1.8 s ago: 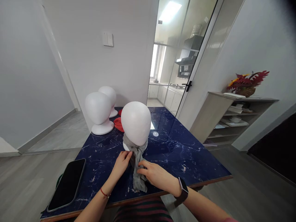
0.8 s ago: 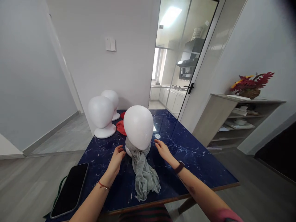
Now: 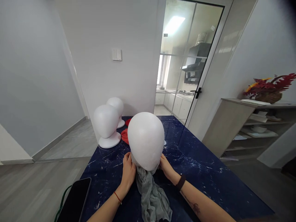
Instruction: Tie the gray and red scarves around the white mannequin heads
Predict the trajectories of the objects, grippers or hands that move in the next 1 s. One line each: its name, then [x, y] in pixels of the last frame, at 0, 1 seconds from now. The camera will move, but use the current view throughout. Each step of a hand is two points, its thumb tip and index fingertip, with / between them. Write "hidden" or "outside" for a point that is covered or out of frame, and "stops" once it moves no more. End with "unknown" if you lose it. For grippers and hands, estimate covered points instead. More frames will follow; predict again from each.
white mannequin head: [146, 142] [160, 127]
gray scarf: [151, 191] [154, 170]
left hand: [135, 159]/[136, 153] [154, 172]/[158, 172]
right hand: [155, 154]/[153, 155] [165, 146]/[166, 153]

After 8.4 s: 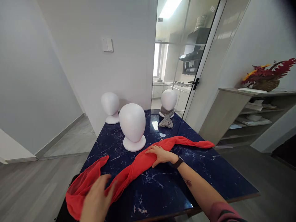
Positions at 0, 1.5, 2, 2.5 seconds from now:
coral red scarf: [141, 162] [138, 140] [142, 102] [125, 160]
right hand: [152, 165]/[146, 157] [184, 122]/[177, 122] unknown

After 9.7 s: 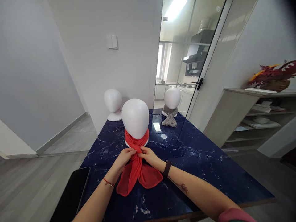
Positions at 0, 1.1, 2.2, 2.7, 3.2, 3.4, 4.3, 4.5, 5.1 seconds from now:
coral red scarf: [136, 157] [135, 154] [138, 153] [136, 155] [137, 155] [137, 155] [139, 148] [139, 146] [139, 145]
left hand: [138, 152]/[137, 156] [132, 148]/[133, 145] [137, 151]/[136, 147] [137, 149]/[136, 145] [133, 145]/[133, 146] [133, 150]/[132, 148] [134, 147]/[134, 146] [135, 146]/[133, 147] [133, 146]/[131, 145]
right hand: [136, 155]/[136, 154] [138, 165]/[137, 151] [147, 143]/[147, 144] [141, 152]/[136, 144] [140, 150]/[137, 146] [139, 150]/[138, 148] [142, 148]/[138, 142] stops

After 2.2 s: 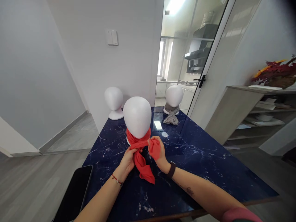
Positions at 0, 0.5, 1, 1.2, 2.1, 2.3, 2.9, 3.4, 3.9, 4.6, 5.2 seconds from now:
coral red scarf: [140, 151] [138, 153] [139, 153] [139, 154] [141, 146] [141, 145] [141, 143] [141, 143] [140, 143] [140, 142] [138, 152]
left hand: [139, 149]/[137, 145] [139, 148]/[137, 143] [135, 144]/[135, 144] [135, 149]/[134, 146] [136, 145]/[136, 145] [136, 144]/[135, 145] [135, 144]/[133, 144] [134, 145]/[133, 144] [131, 146]/[131, 151] [133, 147]/[128, 144] [137, 148]/[138, 151]
right hand: [149, 141]/[149, 142] [143, 150]/[138, 142] [142, 148]/[138, 144] [141, 148]/[140, 147] [144, 146]/[140, 141] [145, 145]/[142, 140] [144, 146]/[142, 141] [145, 145]/[142, 142] [146, 145]/[143, 141] [147, 141]/[145, 136] [142, 150]/[135, 147]

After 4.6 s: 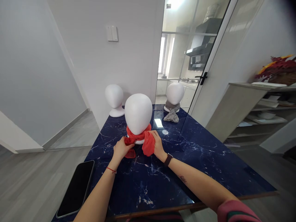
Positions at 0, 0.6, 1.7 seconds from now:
coral red scarf: [141, 138] [138, 148] [140, 147]
left hand: [133, 143]/[129, 140] [138, 144]/[139, 147] [138, 143]/[137, 145]
right hand: [147, 137]/[145, 132] [143, 146]/[136, 143] [143, 145]/[145, 148]

